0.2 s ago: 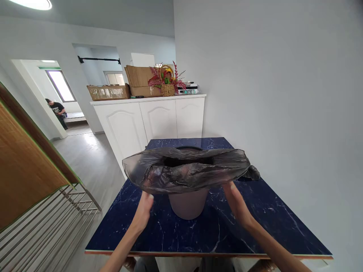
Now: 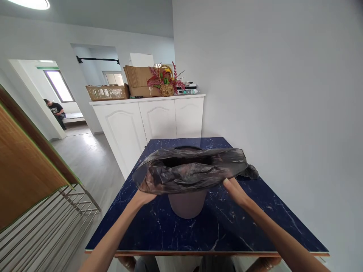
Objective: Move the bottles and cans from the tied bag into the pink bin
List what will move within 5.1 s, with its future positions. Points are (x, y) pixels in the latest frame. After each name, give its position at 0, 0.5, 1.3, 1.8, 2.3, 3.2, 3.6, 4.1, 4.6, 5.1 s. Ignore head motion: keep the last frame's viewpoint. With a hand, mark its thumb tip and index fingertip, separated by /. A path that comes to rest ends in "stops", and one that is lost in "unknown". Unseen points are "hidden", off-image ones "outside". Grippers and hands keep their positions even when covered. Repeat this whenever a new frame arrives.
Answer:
black trash bag filled with bottles and cans: (188, 171) (185, 156) (184, 146) (80, 138) (79, 233) (143, 223) (135, 249) outside (146, 242) (156, 229)
left hand: (167, 178)/(161, 163) (155, 132)/(162, 129) (148, 99)/(147, 103) unknown
right hand: (221, 177)/(212, 159) (217, 125)/(205, 134) (220, 74)/(204, 95) unknown

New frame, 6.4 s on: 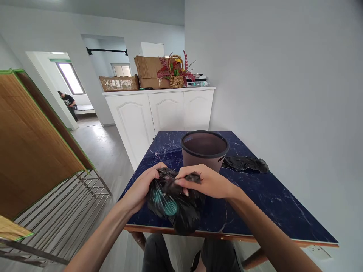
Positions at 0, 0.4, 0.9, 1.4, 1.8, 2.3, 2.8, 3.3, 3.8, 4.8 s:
black trash bag filled with bottles and cans: (176, 202) (174, 204) (169, 216) (173, 202) (174, 200) (176, 216) (242, 194) (282, 181) (276, 185) (276, 185)
empty black bin liner: (246, 164) (246, 164) (246, 164) (246, 164) (246, 164) (246, 164) (246, 164) (246, 164) (246, 164) (233, 170)
left hand: (163, 178)/(163, 179) (164, 171)/(166, 175) (176, 161)/(178, 173) (147, 163)/(147, 168) (146, 167)/(145, 171) (136, 172)/(148, 171) (153, 178)/(156, 183) (157, 184)/(157, 188) (159, 187)/(160, 191) (158, 188)/(159, 192)
right hand: (175, 183)/(180, 191) (191, 174)/(184, 172) (184, 170)/(175, 170) (210, 202)/(200, 202) (192, 193)/(189, 185) (183, 193)/(183, 198) unknown

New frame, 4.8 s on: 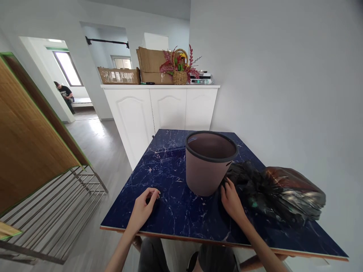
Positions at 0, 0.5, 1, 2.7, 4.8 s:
empty black bin liner: (238, 174) (232, 198) (181, 213) (178, 216) (200, 141)
left hand: (159, 191)/(159, 195) (160, 191)/(160, 193) (159, 192)/(164, 187) (153, 191)/(155, 193) unknown
right hand: (223, 186)/(221, 180) (214, 219)/(208, 214) (203, 211)/(195, 213) (167, 265)/(150, 241) (242, 138)/(233, 127)

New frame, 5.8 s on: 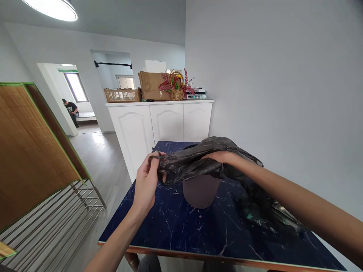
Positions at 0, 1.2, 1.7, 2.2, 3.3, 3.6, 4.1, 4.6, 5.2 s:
pink bin with dark rim: (201, 189) (201, 189) (201, 189) (201, 189) (197, 184) (207, 171) (244, 161) stops
empty black bin liner: (199, 160) (205, 173) (201, 167) (202, 169) (198, 169) (208, 159) (247, 153) stops
left hand: (160, 154)/(165, 156) (187, 167)/(192, 155) (176, 149)/(187, 150) (174, 165)/(181, 169) (166, 185)/(170, 189) (167, 186)/(171, 190) (169, 187)/(173, 192) (173, 191)/(175, 195) (161, 204)/(164, 211)
right hand: (199, 164)/(189, 150) (218, 145)/(213, 142) (219, 138)/(205, 147) (221, 149)/(212, 152) (209, 178)/(203, 171) (215, 161)/(212, 159) (245, 147)/(246, 146) (229, 182)/(226, 177) (213, 211)/(212, 211)

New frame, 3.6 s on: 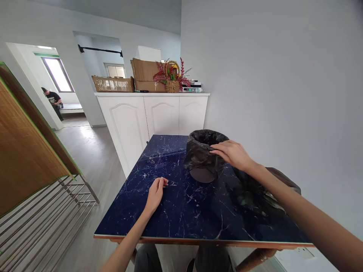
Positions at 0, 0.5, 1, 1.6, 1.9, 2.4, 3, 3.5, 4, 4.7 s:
pink bin with dark rim: (205, 162) (238, 152) stops
empty black bin liner: (205, 151) (242, 145) stops
left hand: (164, 178)/(168, 182) (166, 178)/(170, 184) (171, 182)/(172, 186) (159, 196)/(161, 203) (159, 197)/(161, 203) (160, 197)/(161, 202) (160, 196)/(161, 199) stops
right hand: (212, 152)/(209, 150) (240, 139)/(241, 139) (226, 171)/(223, 167) (210, 200)/(208, 200) (210, 199)/(209, 199) (209, 197)/(208, 197) stops

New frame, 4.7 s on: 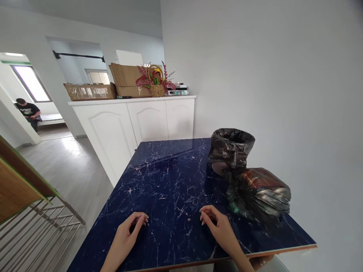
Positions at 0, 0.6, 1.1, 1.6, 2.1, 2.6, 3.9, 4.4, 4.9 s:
black trash bag filled with bottles and cans: (259, 193) (259, 193) (259, 193) (259, 193) (258, 193) (190, 213) (186, 208) (193, 214) (195, 222)
left hand: (146, 217)/(148, 220) (146, 217)/(148, 220) (146, 217)/(148, 220) (146, 217)/(148, 220) (145, 219)/(148, 221) (173, 226)/(177, 219) (145, 203)/(143, 201) (175, 238)/(178, 239) (170, 249)/(183, 238)
right hand: (202, 212)/(200, 213) (203, 212)/(201, 214) (204, 212)/(201, 213) (236, 203)/(233, 197) (243, 205)/(236, 199) (191, 234)/(180, 230) (232, 202)/(229, 198) (215, 246)/(200, 254) outside

